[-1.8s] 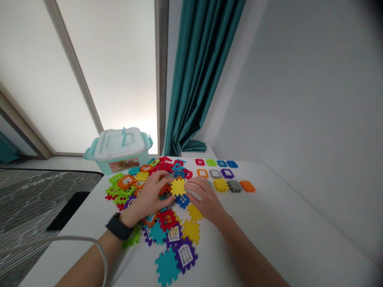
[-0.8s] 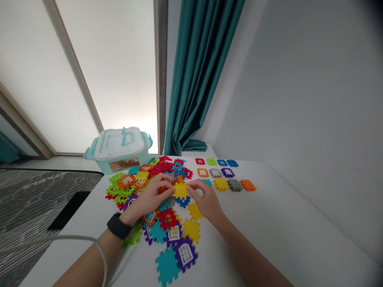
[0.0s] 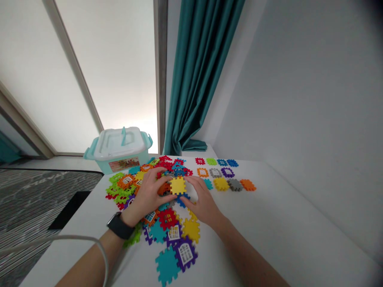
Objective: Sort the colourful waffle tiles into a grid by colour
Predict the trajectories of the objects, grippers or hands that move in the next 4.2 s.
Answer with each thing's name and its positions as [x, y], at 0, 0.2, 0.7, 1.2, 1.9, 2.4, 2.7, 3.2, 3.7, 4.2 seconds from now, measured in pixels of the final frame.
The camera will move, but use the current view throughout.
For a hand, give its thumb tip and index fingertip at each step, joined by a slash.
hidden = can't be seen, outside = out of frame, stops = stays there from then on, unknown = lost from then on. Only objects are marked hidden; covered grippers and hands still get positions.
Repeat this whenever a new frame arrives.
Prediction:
solid yellow waffle tile: [178, 186] [180, 188] [180, 189] [181, 192] [202, 194] [222, 184] stops
left hand: [175, 194]/[172, 181] [176, 197]/[174, 182] [178, 199]/[175, 183] [179, 200]/[176, 187] [201, 205]/[196, 191] [208, 200]/[207, 197] [207, 203]/[206, 204] stops
right hand: [183, 196]/[183, 180] [182, 197]/[183, 178] [181, 198]/[181, 179] [183, 200]/[180, 185] [206, 203]/[201, 194] [225, 191]/[221, 183] stops

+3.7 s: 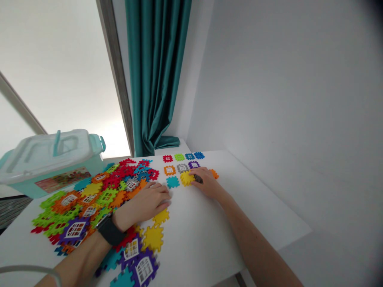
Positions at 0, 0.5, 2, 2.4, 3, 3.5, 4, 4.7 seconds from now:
left hand: [170, 203]/[171, 203] [169, 204]/[170, 204] [145, 205]/[147, 202] [132, 200]/[136, 200] [134, 203]/[137, 202] [138, 210]/[139, 200] [138, 213]/[140, 196] [141, 211]/[141, 194]
right hand: [192, 182]/[188, 176] [192, 183]/[188, 175] [171, 203]/[164, 203] [146, 209]/[145, 206] [147, 215]/[145, 202] [150, 212]/[144, 199] [150, 209]/[141, 197] [147, 210]/[144, 189]

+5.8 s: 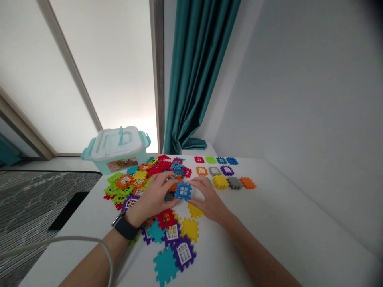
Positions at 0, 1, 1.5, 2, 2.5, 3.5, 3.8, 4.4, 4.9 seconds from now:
left hand: [177, 197]/[179, 184] [174, 194]/[181, 190] [177, 201]/[181, 187] [180, 202]/[180, 189] [179, 198]/[180, 182] [182, 198]/[181, 185] [179, 192]/[180, 191] [178, 187]/[176, 193] [180, 195]/[180, 191]
right hand: [188, 200]/[186, 184] [187, 204]/[184, 187] [188, 201]/[189, 186] [187, 202]/[188, 185] [189, 198]/[187, 181] [190, 198]/[185, 188] [194, 192]/[188, 189] [195, 187]/[193, 188] [195, 193]/[190, 192]

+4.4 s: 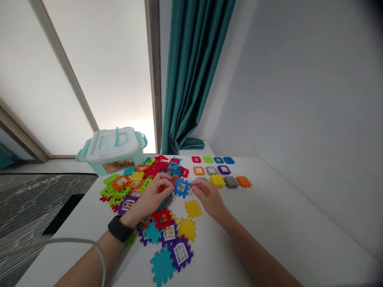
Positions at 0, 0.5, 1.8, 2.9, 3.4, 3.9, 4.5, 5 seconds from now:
blue window waffle tile: [182, 187] [181, 191] [186, 192] [223, 172] [230, 161] stops
left hand: [175, 187]/[172, 193] [177, 195]/[176, 191] [182, 200]/[180, 186] [194, 181]/[193, 177] [190, 185]/[189, 181] stops
right hand: [191, 187]/[189, 188] [192, 193]/[187, 192] [187, 200]/[185, 188] [225, 178]/[225, 168] [231, 166]/[230, 158] stops

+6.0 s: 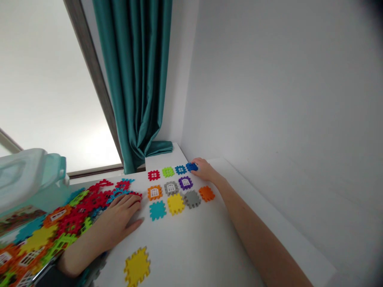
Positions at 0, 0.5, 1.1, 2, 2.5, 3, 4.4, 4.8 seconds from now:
red window waffle tile: [136, 195] [136, 195] [136, 195] [139, 196] [141, 192] [105, 238] [109, 234] [110, 235]
left hand: [141, 219]/[142, 211] [139, 218]/[142, 211] [116, 227]/[120, 219] [88, 261]/[98, 248] [85, 260]/[99, 236] [78, 251]/[85, 241] [94, 261]/[89, 229] [94, 260]/[91, 234]
right hand: [192, 171]/[190, 165] [180, 179]/[176, 174] [147, 208]/[143, 204] [135, 207]/[134, 197] [140, 204]/[136, 192] [112, 251]/[92, 246] [116, 247]/[105, 230] [118, 248]/[107, 230]

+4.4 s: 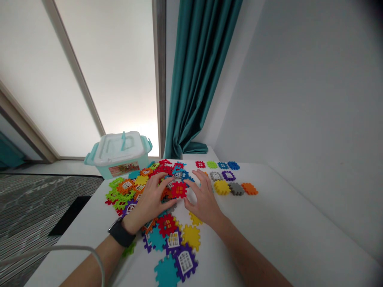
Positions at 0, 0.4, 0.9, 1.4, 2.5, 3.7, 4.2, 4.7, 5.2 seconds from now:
left hand: [175, 199]/[174, 180] [174, 199]/[174, 184] [174, 194]/[173, 181] [174, 194]/[173, 181] [175, 197]/[173, 185] [173, 194]/[174, 197] [171, 190]/[174, 194] [174, 195]/[175, 192] [171, 196]/[171, 182]
right hand: [187, 197]/[184, 182] [187, 198]/[183, 184] [186, 195]/[182, 183] [188, 193]/[182, 185] [187, 195]/[181, 196] [190, 187]/[190, 194] [191, 192]/[188, 191] [188, 196]/[184, 194] [184, 199]/[181, 186]

